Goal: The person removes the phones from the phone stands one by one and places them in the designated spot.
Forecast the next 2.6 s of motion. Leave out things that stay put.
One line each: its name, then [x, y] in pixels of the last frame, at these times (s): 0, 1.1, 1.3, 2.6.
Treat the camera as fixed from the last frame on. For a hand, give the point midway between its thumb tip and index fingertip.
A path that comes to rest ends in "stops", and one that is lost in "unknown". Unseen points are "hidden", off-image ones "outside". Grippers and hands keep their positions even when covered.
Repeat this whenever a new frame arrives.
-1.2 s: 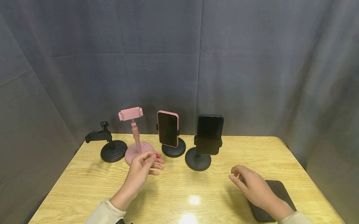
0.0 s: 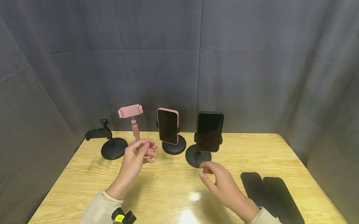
left hand: [154, 142] [152, 134] [153, 133] [157, 123]
right hand: [198, 167] [181, 152] [179, 148] [179, 128]

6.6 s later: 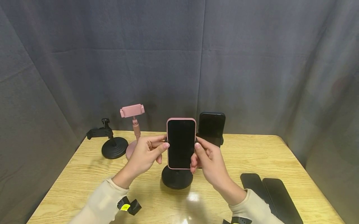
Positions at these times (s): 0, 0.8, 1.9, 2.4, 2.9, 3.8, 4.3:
phone in pink case: [181, 143] [192, 152] [197, 157] [198, 158] [197, 159] [197, 153] [197, 154]
black phone stand with round base: [177, 175] [186, 180] [190, 184] [191, 184] [190, 184] [188, 174] [188, 173]
left hand: [171, 139] [184, 148] [188, 152] stops
right hand: [191, 139] [202, 148] [208, 152] [208, 152] [208, 153] [206, 148] [206, 148]

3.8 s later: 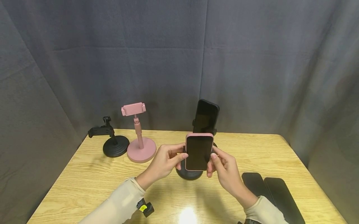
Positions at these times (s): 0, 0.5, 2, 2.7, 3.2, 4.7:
phone in pink case: [199, 152] [199, 152] [195, 154] [195, 154] [195, 154] [189, 151]
right hand: [208, 147] [207, 147] [214, 137] [190, 145] [177, 145] [183, 140]

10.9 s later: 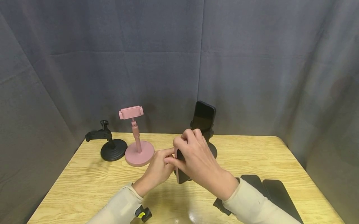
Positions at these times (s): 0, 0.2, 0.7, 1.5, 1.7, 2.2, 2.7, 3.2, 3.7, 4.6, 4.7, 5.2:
phone in pink case: [182, 166] [183, 167] [192, 172] [207, 168] [211, 167] [216, 167] [220, 168] [225, 166] [231, 169] [237, 175] [238, 176] [237, 182]
black phone stand with round base: [175, 172] [175, 172] [181, 169] [189, 161] [190, 161] [190, 161] [190, 161] [186, 159] [183, 155] [175, 149] [175, 148] [170, 146]
left hand: [180, 155] [179, 156] [185, 149] [186, 149] [186, 149] [188, 149] [188, 151] [183, 149] [178, 145] [170, 138] [169, 137] [166, 135]
right hand: [173, 155] [174, 157] [181, 161] [196, 157] [199, 156] [206, 154] [210, 155] [213, 153] [219, 154] [223, 157] [224, 158] [222, 164]

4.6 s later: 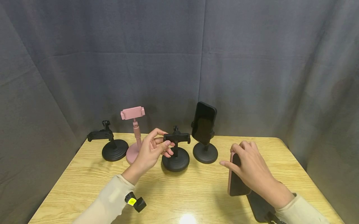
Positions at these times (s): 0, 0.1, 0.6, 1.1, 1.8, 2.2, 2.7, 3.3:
phone in pink case: [238, 175] [238, 176] [238, 182] [237, 186] [237, 190] [237, 191] [238, 194] [241, 198]
black phone stand with round base: [176, 149] [175, 148] [171, 146] [168, 145] stops
left hand: [171, 138] [170, 137] [167, 135] [164, 134] stops
right hand: [224, 158] [224, 159] [223, 164] [221, 167] [221, 170] [221, 170] [220, 171] [221, 174]

